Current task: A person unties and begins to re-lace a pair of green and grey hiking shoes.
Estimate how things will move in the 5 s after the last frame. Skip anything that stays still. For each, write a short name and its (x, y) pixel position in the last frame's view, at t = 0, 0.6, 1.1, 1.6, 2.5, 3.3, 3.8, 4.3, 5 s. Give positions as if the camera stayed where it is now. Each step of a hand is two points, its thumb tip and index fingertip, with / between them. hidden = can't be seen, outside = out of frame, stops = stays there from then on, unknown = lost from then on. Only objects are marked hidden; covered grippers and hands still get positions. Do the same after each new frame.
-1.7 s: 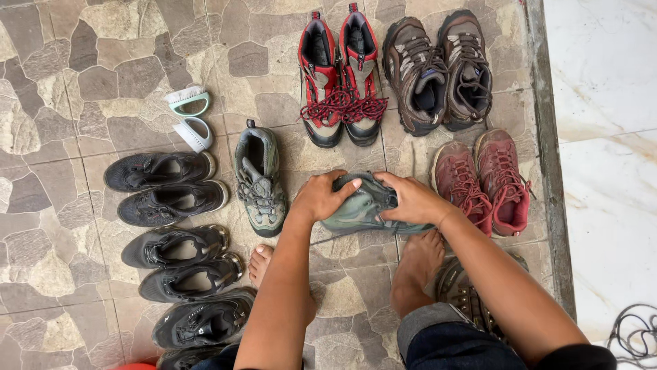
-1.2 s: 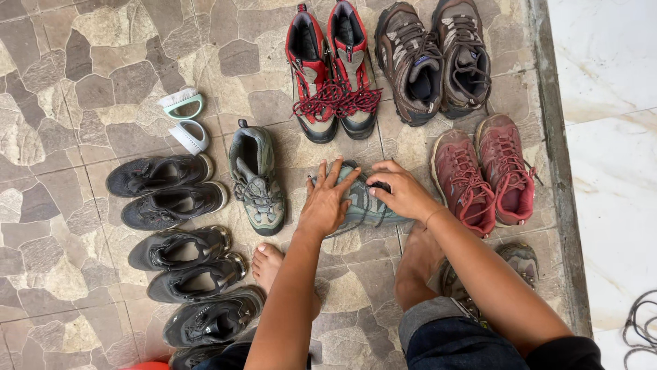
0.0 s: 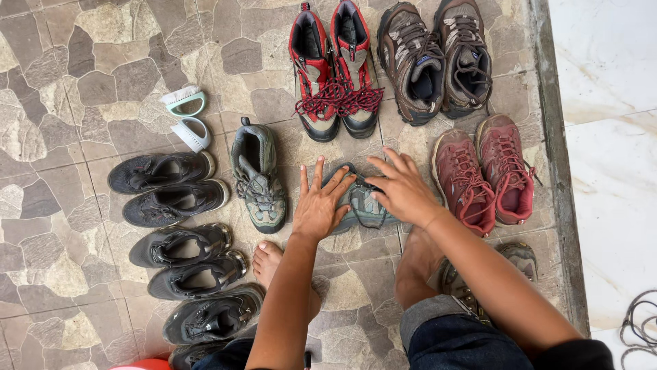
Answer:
green and grey hiking shoe: (359, 202) (357, 202) (360, 203) (369, 206) (359, 163) (358, 180) (345, 161) (346, 160) (361, 174)
left hand: (349, 207)/(355, 175) (350, 208)/(355, 176) (352, 211)/(357, 181) (353, 218)/(354, 188) (369, 210)/(363, 190) (355, 220)/(350, 183) (337, 200)/(339, 169) (339, 197)/(337, 165) (354, 212)/(359, 177)
right hand: (373, 194)/(366, 183) (373, 195)/(369, 189) (378, 197)/(373, 188) (409, 171)/(409, 167) (396, 207)/(396, 212) (369, 197)/(371, 187) (410, 281)/(411, 282) (517, 347)/(485, 325) (382, 180)/(384, 180)

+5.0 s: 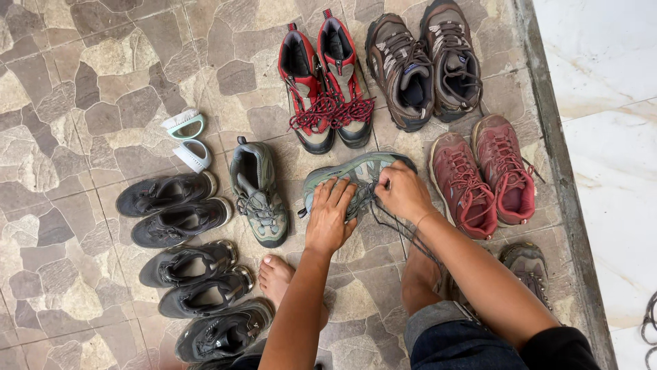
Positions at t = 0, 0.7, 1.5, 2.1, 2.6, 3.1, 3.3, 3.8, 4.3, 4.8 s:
right hand: (380, 187)/(382, 188) (400, 179)/(401, 175) (377, 180)/(372, 175) (409, 161)/(410, 159) (383, 176)/(381, 177) (378, 180)/(376, 175) (395, 169)/(394, 166) (385, 177)/(385, 174) (394, 195)/(392, 193) (378, 208)/(374, 192)

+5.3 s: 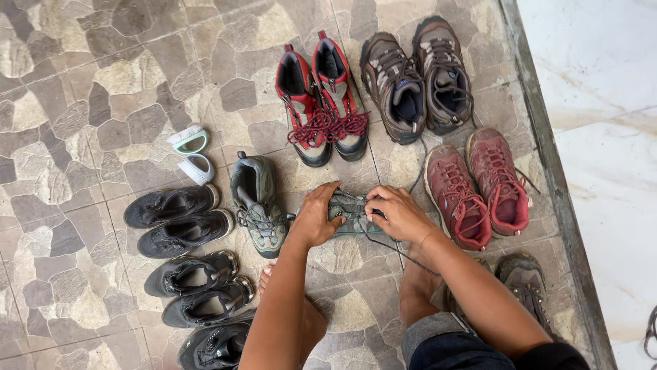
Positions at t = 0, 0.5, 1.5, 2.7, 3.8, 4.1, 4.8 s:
green and grey hiking shoe: (349, 213) (356, 213) (358, 213) (354, 203) stops
right hand: (369, 220)/(373, 217) (379, 207)/(376, 208) (387, 206)/(387, 206) (376, 207)/(373, 200) (379, 212)/(373, 199) (399, 197)/(397, 196) (375, 207)/(376, 204)

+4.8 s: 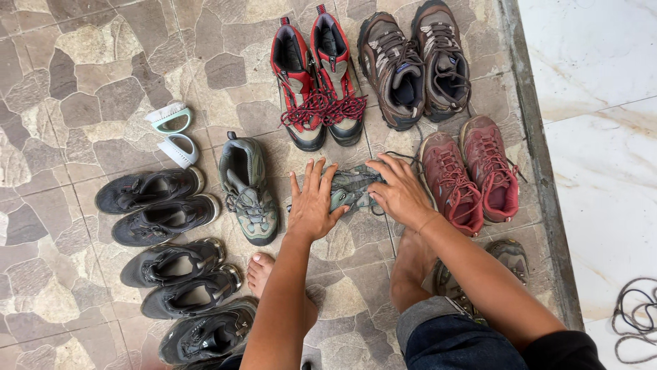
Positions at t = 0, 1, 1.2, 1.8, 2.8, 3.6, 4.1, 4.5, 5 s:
green and grey hiking shoe: (352, 190) (357, 190) (355, 191) (356, 193) (358, 191) (360, 175) (357, 179) (353, 171) (360, 171)
left hand: (348, 208)/(335, 165) (352, 215)/(342, 170) (351, 220)/(346, 176) (350, 216)/(343, 173) (352, 217)/(347, 180) (351, 210)/(329, 188) (359, 216)/(340, 180) (360, 210)/(343, 175) (362, 210)/(348, 177)
right hand: (370, 194)/(371, 191) (404, 179)/(395, 163) (380, 187)/(378, 183) (390, 219)/(392, 217) (391, 199)/(385, 180) (396, 167)/(411, 134) (370, 179)/(372, 173) (370, 166)/(374, 165) (376, 165)/(374, 160)

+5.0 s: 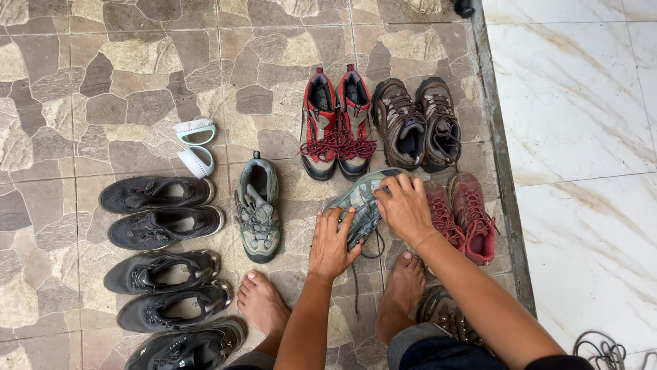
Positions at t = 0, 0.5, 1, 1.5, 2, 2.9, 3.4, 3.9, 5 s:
right hand: (379, 201)/(379, 197) (374, 200)/(374, 195) (381, 194)/(377, 188) (398, 180)/(395, 177) (400, 181)/(401, 180) (375, 205)/(373, 201) (384, 196)/(381, 194) (391, 190)/(388, 191) (380, 201)/(378, 202)

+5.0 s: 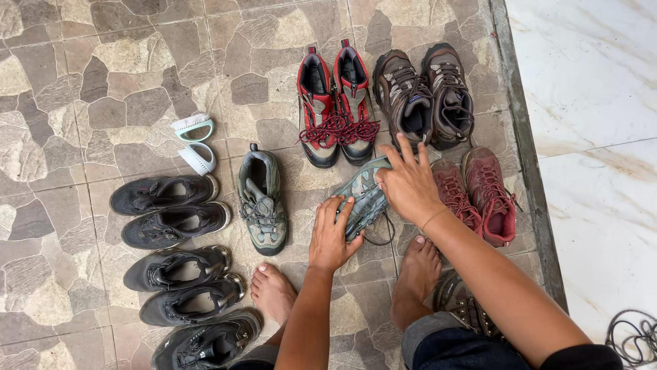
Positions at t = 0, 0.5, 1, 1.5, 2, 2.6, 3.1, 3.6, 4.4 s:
green and grey hiking shoe: (363, 195) (365, 198) (368, 192) (368, 190) (373, 193) (374, 192) (369, 211) (371, 223) (360, 214)
left hand: (361, 233)/(353, 199) (363, 233)/(360, 198) (360, 228)/(352, 194) (360, 224)/(356, 192) (365, 226)/(364, 192) (366, 226)/(364, 192) (359, 218)/(362, 179) (353, 222)/(354, 194) (347, 184)/(330, 170)
right hand: (383, 184)/(381, 185) (396, 185)/(398, 185) (425, 150)/(432, 116) (404, 200)/(408, 196) (398, 208)/(393, 188) (398, 203)/(390, 201) (391, 210)/(389, 211) (398, 223)/(395, 218) (368, 228)/(368, 226)

